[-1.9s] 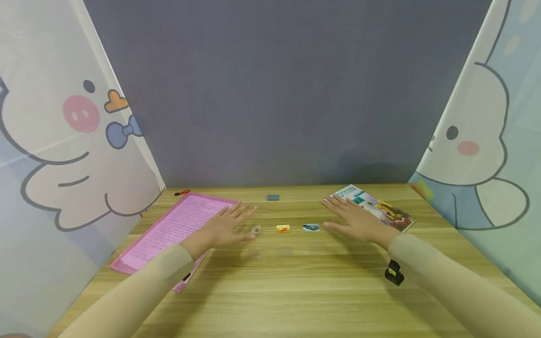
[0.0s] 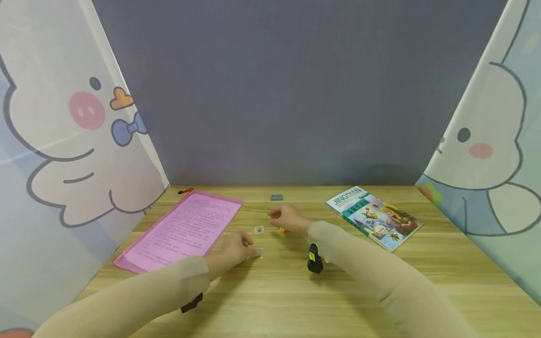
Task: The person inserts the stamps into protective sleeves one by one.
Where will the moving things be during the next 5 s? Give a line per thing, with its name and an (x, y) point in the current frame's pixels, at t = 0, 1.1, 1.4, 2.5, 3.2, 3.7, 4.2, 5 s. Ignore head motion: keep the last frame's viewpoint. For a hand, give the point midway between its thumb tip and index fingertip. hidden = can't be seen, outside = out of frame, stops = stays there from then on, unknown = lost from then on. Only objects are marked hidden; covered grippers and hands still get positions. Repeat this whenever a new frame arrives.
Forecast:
small white stamp with a dark picture: (259, 229) (258, 229) (258, 229) (265, 208) (276, 200) (285, 200) stops
clear plastic stamp sleeve: (259, 254) (258, 253) (257, 252) (257, 232) (261, 209) (269, 200) (276, 202) (278, 204)
left hand: (253, 254) (254, 259) (253, 258) (254, 236) (260, 214) (268, 207) (276, 205) (278, 207)
right hand: (267, 222) (258, 235) (257, 234) (262, 212) (275, 202) (286, 201) (291, 200) (290, 204)

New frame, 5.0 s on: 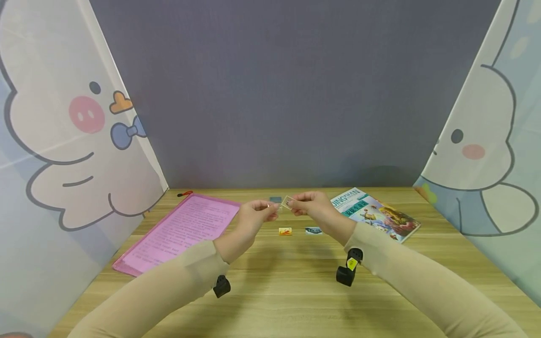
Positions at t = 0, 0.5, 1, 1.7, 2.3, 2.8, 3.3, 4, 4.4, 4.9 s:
clear plastic stamp sleeve: (276, 206) (279, 206) (282, 208) (282, 210) stops
right hand: (289, 205) (289, 206) (289, 210) (288, 214) (288, 215) (289, 214) (290, 212) (294, 212) stops

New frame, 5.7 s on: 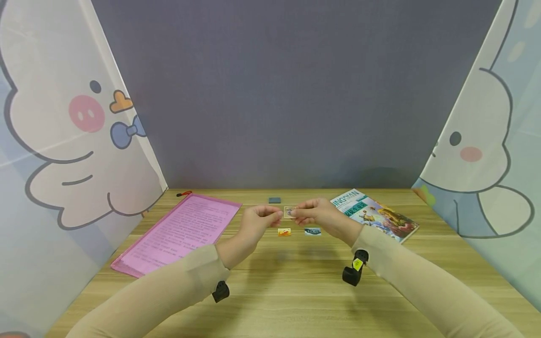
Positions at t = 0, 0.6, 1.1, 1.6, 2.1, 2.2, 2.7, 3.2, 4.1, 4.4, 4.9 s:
small white stamp with a dark picture: (290, 212) (289, 212) (287, 210) (285, 210) (282, 211) (282, 212) (273, 210) (264, 218) (257, 237) stops
clear plastic stamp sleeve: (285, 213) (285, 213) (285, 211) (283, 211) (281, 211) (281, 212) (273, 210) (264, 218) (257, 237) stops
left hand: (282, 215) (282, 215) (281, 214) (279, 214) (275, 214) (275, 214) (265, 213) (257, 222) (249, 243) stops
right hand: (292, 215) (292, 214) (290, 213) (289, 212) (287, 210) (286, 210) (277, 208) (268, 220) (263, 241) stops

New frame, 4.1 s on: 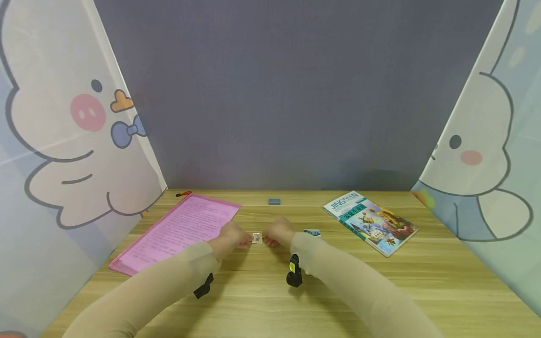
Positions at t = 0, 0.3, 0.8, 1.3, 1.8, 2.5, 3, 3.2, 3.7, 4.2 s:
left hand: (248, 243) (248, 245) (248, 246) (246, 243) (265, 247) (281, 260) stops
right hand: (262, 242) (262, 245) (262, 245) (264, 237) (278, 228) (286, 236) (287, 237) (287, 237) (287, 237) (289, 233)

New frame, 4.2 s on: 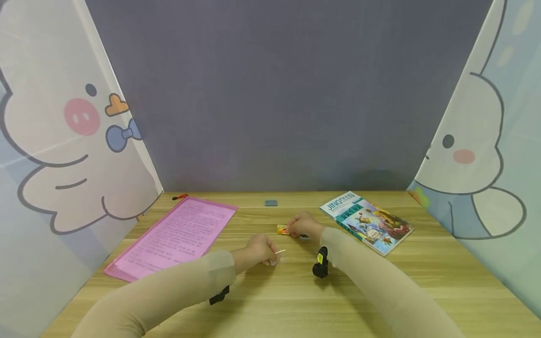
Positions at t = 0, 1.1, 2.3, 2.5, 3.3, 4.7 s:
yellow and orange stamp: (283, 229) (286, 204) (292, 192) (291, 192) (289, 196) (288, 202)
clear plastic stamp sleeve: (279, 253) (276, 211) (277, 198) stops
left hand: (276, 265) (277, 216) (275, 202) stops
right hand: (286, 234) (290, 208) (296, 195) (296, 196) (293, 199) (291, 207)

